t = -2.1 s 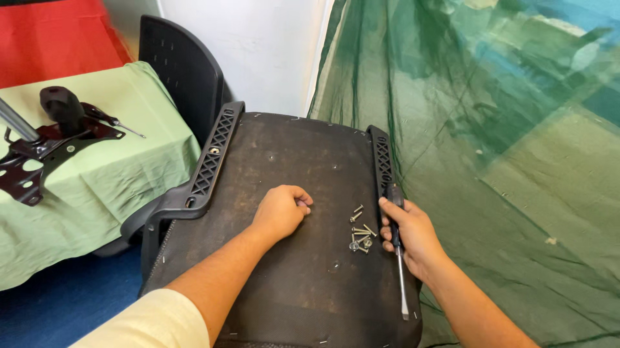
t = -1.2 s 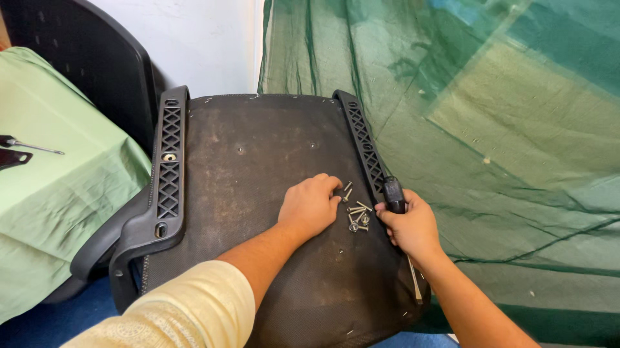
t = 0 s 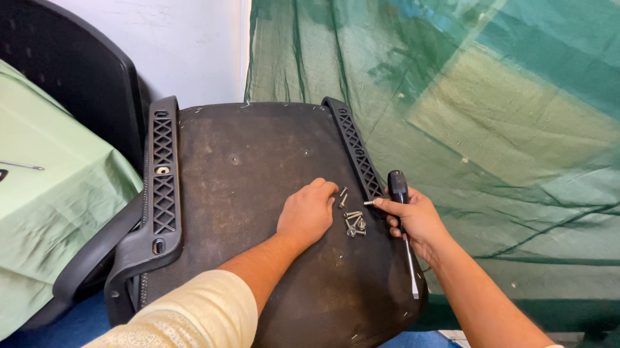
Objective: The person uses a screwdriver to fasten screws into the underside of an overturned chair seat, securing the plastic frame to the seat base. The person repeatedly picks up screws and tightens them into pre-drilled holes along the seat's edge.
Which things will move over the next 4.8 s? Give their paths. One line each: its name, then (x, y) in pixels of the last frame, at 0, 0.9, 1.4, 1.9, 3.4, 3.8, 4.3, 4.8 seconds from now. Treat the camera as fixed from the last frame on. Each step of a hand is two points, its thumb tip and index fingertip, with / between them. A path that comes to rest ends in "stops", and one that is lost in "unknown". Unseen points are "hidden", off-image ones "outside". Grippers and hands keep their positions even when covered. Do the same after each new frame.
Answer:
black-handled flathead screwdriver: (404, 227) (405, 215) (407, 210) (412, 198) (390, 164) stops
silver screw: (370, 203) (375, 207) (377, 199) (386, 185) (363, 157) stops
left hand: (332, 199)/(335, 191) (377, 212)/(370, 207) (380, 203)/(374, 201) (381, 196)/(374, 184) (373, 195)/(366, 164) stops
right hand: (377, 202)/(386, 196) (378, 203)/(380, 194) (379, 197)/(380, 198) (388, 187)/(387, 190) (366, 151)/(379, 156) stops

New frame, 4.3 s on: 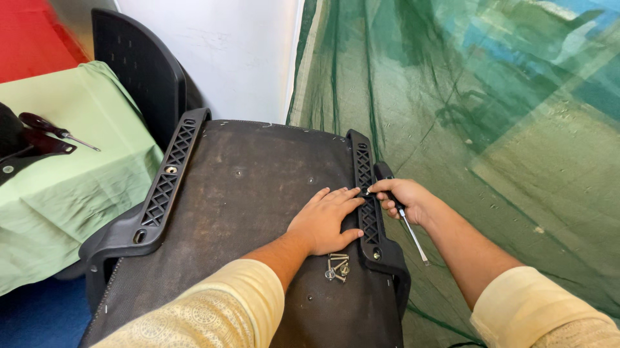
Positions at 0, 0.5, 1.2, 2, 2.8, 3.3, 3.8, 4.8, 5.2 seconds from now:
black-handled flathead screwdriver: (397, 204) (399, 204) (397, 206) (401, 187) (415, 147) (411, 147) (403, 143) stops
left hand: (360, 235)/(361, 199) (361, 235)/(361, 199) (362, 233)/(361, 198) (368, 194)/(364, 187) (366, 194)/(359, 187) stops
right hand: (372, 188)/(384, 194) (374, 186)/(387, 193) (371, 188)/(387, 193) (391, 159)/(390, 169) (414, 133)/(431, 129) (409, 132)/(426, 131) (396, 130)/(431, 100) (414, 122)/(425, 109) (413, 122)/(425, 110)

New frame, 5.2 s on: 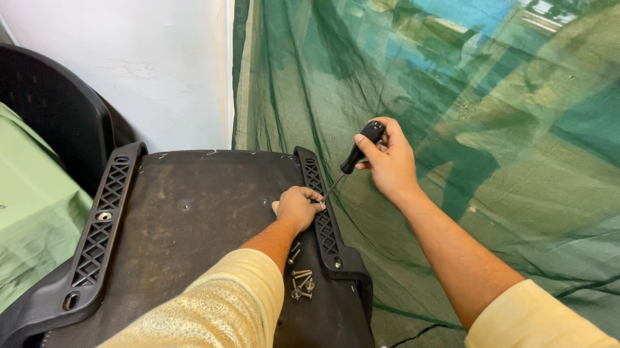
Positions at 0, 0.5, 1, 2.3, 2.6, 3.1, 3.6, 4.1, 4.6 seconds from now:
right hand: (359, 138)/(368, 125) (361, 138)/(365, 121) (348, 140)/(355, 124) (365, 134)/(359, 115) (347, 136)/(357, 120) (364, 131)/(362, 114) (350, 136)/(365, 125) (345, 136)/(352, 116) (362, 132)/(359, 113)

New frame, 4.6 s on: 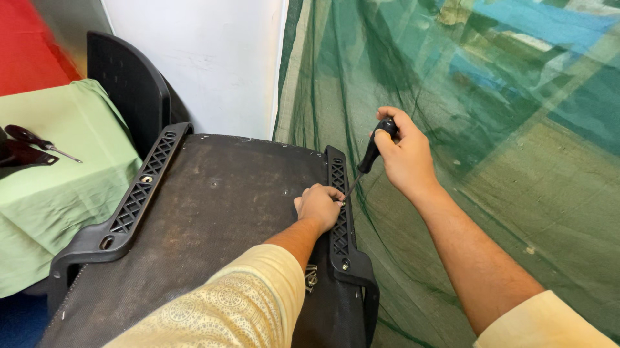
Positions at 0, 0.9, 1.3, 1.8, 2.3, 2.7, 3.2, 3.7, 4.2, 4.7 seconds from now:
left hand: (341, 205)/(343, 200) (342, 208)/(341, 202) (341, 206)/(341, 202) (341, 207)/(338, 202) (338, 206)/(341, 201) (341, 209)/(338, 204) (338, 206)/(341, 200) (348, 226)/(346, 198) (333, 224)/(343, 200) (336, 227)/(343, 199)
right hand: (378, 130)/(379, 112) (369, 131)/(376, 118) (377, 133)/(373, 116) (364, 131)/(376, 112) (370, 132)/(377, 116) (376, 127)/(378, 120) (362, 133)/(377, 115) (354, 125)/(365, 114) (382, 129)/(386, 111) (368, 131)/(379, 119)

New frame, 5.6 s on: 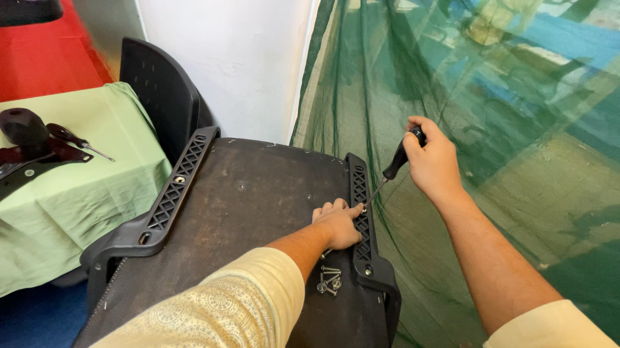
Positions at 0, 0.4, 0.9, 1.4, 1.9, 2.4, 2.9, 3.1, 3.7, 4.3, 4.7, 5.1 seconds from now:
right hand: (409, 133)/(411, 119) (407, 133)/(406, 123) (396, 136)/(406, 136) (393, 145)/(409, 124) (409, 147)/(412, 125) (411, 145)/(412, 123) (412, 150)/(411, 129) (409, 147)/(413, 127) (411, 143)/(407, 121) (414, 141)/(410, 126) (393, 138)/(404, 129) (415, 135)/(410, 129)

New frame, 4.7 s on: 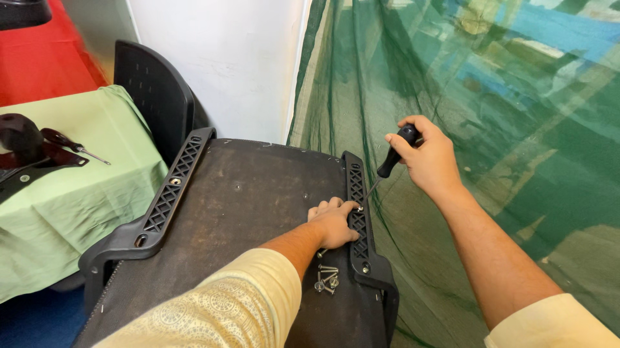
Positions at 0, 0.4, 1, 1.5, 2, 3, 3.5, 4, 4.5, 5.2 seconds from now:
left hand: (358, 238)/(357, 204) (357, 237)/(357, 203) (358, 237)/(359, 203) (357, 237)/(359, 204) (357, 237)/(359, 202) (362, 206)/(360, 190) (399, 177)/(384, 161) (386, 173)/(388, 162) (391, 181)/(386, 166) (393, 179)/(386, 163)
right hand: (388, 135)/(399, 126) (410, 132)/(406, 125) (405, 133)/(405, 125) (391, 139)/(403, 131) (395, 138)/(404, 124) (405, 133)/(407, 127) (389, 138)/(400, 136) (392, 138)/(390, 130) (387, 144)/(392, 128) (383, 145)/(396, 139)

